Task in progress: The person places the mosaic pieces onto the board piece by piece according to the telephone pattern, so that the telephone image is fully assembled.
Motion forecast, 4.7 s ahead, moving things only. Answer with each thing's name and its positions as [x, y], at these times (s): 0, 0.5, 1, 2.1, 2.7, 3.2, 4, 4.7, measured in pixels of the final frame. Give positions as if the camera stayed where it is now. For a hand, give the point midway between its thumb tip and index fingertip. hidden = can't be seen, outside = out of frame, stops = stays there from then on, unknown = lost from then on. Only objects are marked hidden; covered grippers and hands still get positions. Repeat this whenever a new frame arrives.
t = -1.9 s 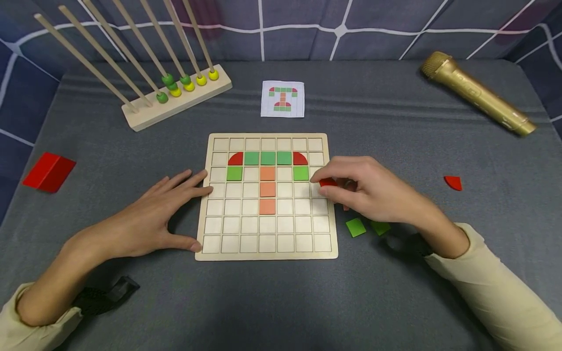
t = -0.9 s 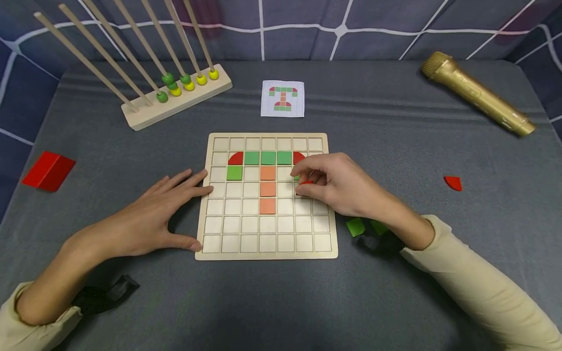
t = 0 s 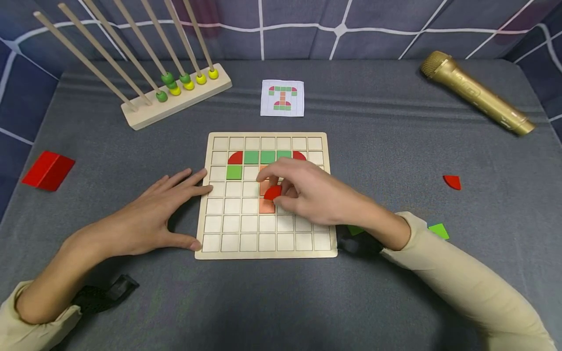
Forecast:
red quarter-circle tile: [273, 193] [248, 204] stops
red quarter-circle tile: [452, 181] [452, 181] [452, 181] [452, 181] [452, 181] [452, 181] [434, 182] [388, 181]
right hand: [266, 192] [236, 203] [242, 200] [272, 186] [399, 166] [450, 171] [434, 184] [382, 185]

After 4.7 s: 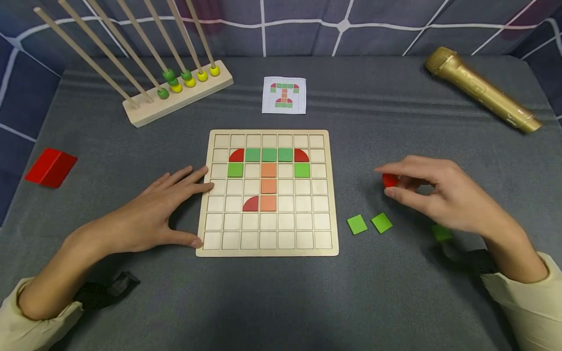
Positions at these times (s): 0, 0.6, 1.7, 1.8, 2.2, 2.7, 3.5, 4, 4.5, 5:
red quarter-circle tile: [390, 180] [344, 185] [315, 198] [311, 199] [287, 199] [289, 199] [284, 203] stops
right hand: [384, 184] [341, 190] [306, 204] [302, 205] [279, 207] [283, 201] [282, 202] [281, 203] [317, 209] [352, 223]

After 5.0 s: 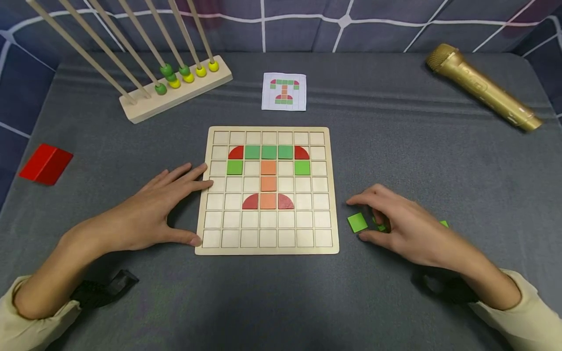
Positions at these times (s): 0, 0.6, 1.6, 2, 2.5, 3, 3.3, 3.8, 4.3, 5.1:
green square tile: [357, 222] [354, 222] [253, 212] [251, 217] stops
green square tile: [380, 225] [380, 225] [380, 225] [380, 225] [380, 225] [380, 225] [380, 225] [380, 225] [381, 220] [302, 215]
right hand: [352, 222] [349, 221] [253, 216] [247, 222] [250, 221] [263, 213] [316, 220] [388, 227] [382, 226] [300, 222]

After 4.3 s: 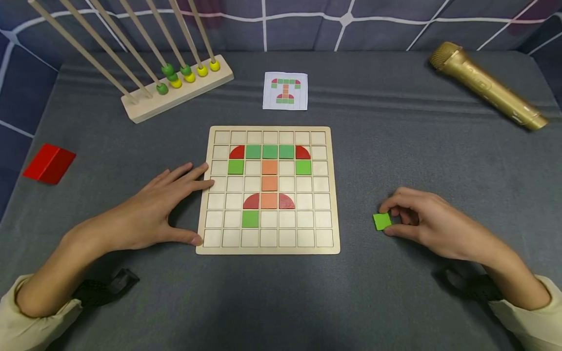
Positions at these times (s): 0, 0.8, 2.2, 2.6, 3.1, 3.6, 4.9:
green square tile: [382, 221] [302, 216] [269, 218] stops
green square tile: [444, 230] [444, 230] [444, 230] [444, 230] [444, 230] [441, 228] [296, 216]
right hand: [383, 227] [301, 223] [272, 224] [332, 213] [432, 225] [448, 233] [300, 225]

